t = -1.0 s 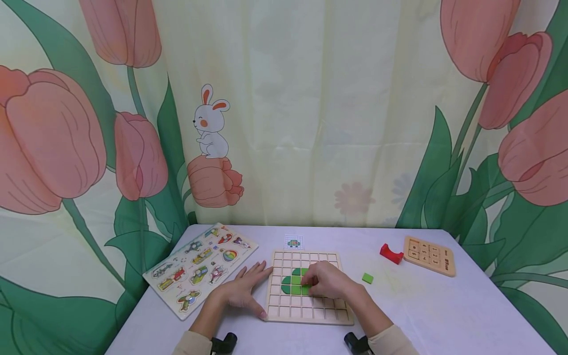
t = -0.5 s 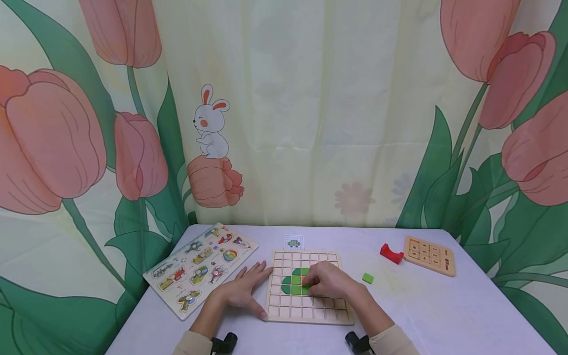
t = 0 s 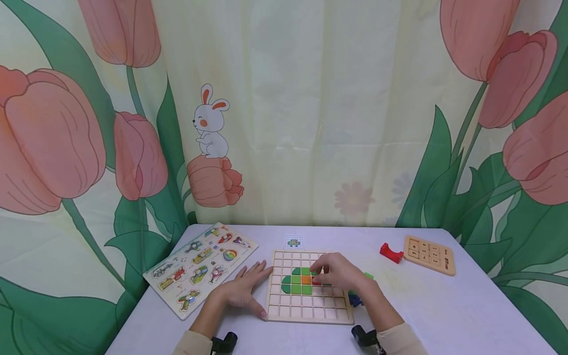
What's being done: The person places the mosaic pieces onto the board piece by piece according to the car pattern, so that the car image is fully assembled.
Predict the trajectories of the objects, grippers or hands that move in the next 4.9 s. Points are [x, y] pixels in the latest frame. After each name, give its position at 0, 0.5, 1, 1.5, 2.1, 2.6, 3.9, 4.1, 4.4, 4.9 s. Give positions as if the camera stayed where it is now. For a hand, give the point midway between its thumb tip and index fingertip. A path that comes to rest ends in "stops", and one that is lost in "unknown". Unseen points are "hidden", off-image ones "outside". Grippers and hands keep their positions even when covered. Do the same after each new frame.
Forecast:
light green square tile: [369, 276] [369, 276] [369, 276] [369, 276] [366, 277] [365, 275] [352, 265] [347, 265] [336, 268] [324, 277]
right hand: [314, 278] [335, 265] [348, 267] [363, 275] [368, 279] [367, 279] [353, 266] [348, 265] [337, 267] [324, 275]

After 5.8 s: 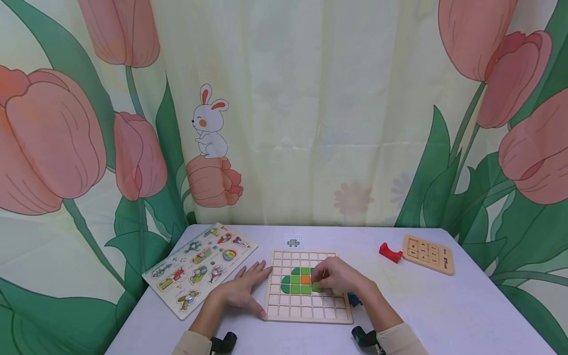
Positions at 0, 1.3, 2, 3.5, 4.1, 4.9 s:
right hand: [317, 287] [315, 292] [318, 287] [352, 288] stops

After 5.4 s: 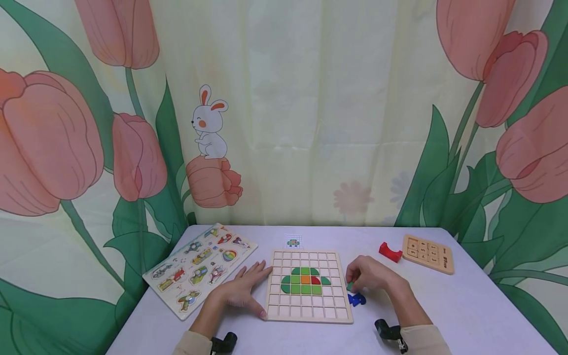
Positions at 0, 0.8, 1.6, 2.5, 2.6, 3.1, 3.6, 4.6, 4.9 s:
dark green quarter-circle tile: [350, 287] [338, 269] [326, 281] [325, 289] stops
right hand: [352, 290] [338, 271] [329, 281] [327, 290] [327, 291] [327, 292] [326, 292] [329, 286] [341, 283]

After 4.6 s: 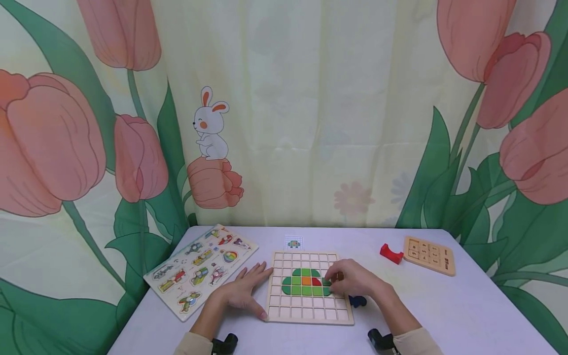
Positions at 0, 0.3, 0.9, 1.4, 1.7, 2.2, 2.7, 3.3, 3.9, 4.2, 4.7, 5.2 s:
blue semicircle tile: [356, 304] [356, 304] [356, 304] [356, 304] [356, 304] [356, 296] [351, 289] [351, 288] [351, 288] [351, 288] [338, 272] [309, 274]
right hand: [330, 287] [342, 284] [355, 289] [358, 297] [358, 298] [358, 297] [353, 292] [354, 292] [353, 292] [353, 292] [338, 276] [310, 277]

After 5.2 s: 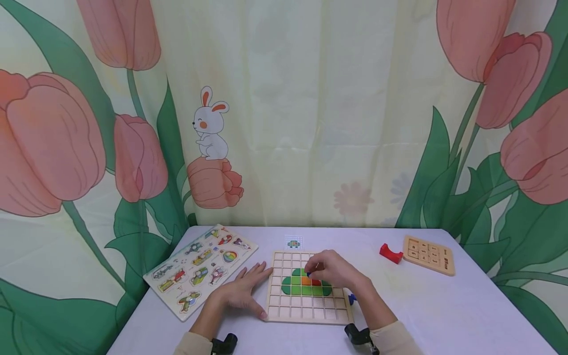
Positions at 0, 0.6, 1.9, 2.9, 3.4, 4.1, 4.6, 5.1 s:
blue semicircle tile: [309, 274] [301, 286] [295, 301] stops
right hand: [309, 277] [302, 289] [295, 306] [296, 307] [302, 293] [342, 278] [351, 290] [356, 298]

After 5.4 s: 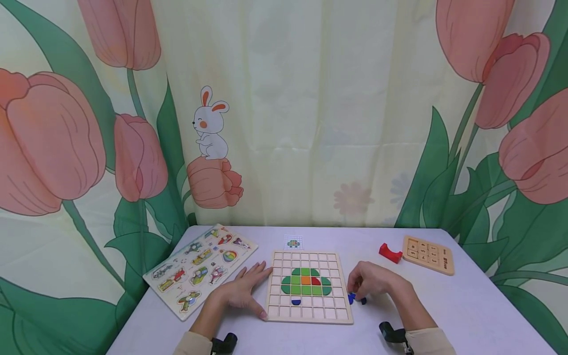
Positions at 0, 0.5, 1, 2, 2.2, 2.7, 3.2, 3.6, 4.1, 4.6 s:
blue semicircle tile: [353, 295] [352, 292] [352, 289] [352, 288] [349, 282] [335, 272] [321, 274] [310, 276] [299, 278] [294, 276]
right hand: [356, 298] [354, 295] [354, 293] [352, 293] [349, 286] [335, 276] [323, 278] [311, 280] [300, 284] [294, 280]

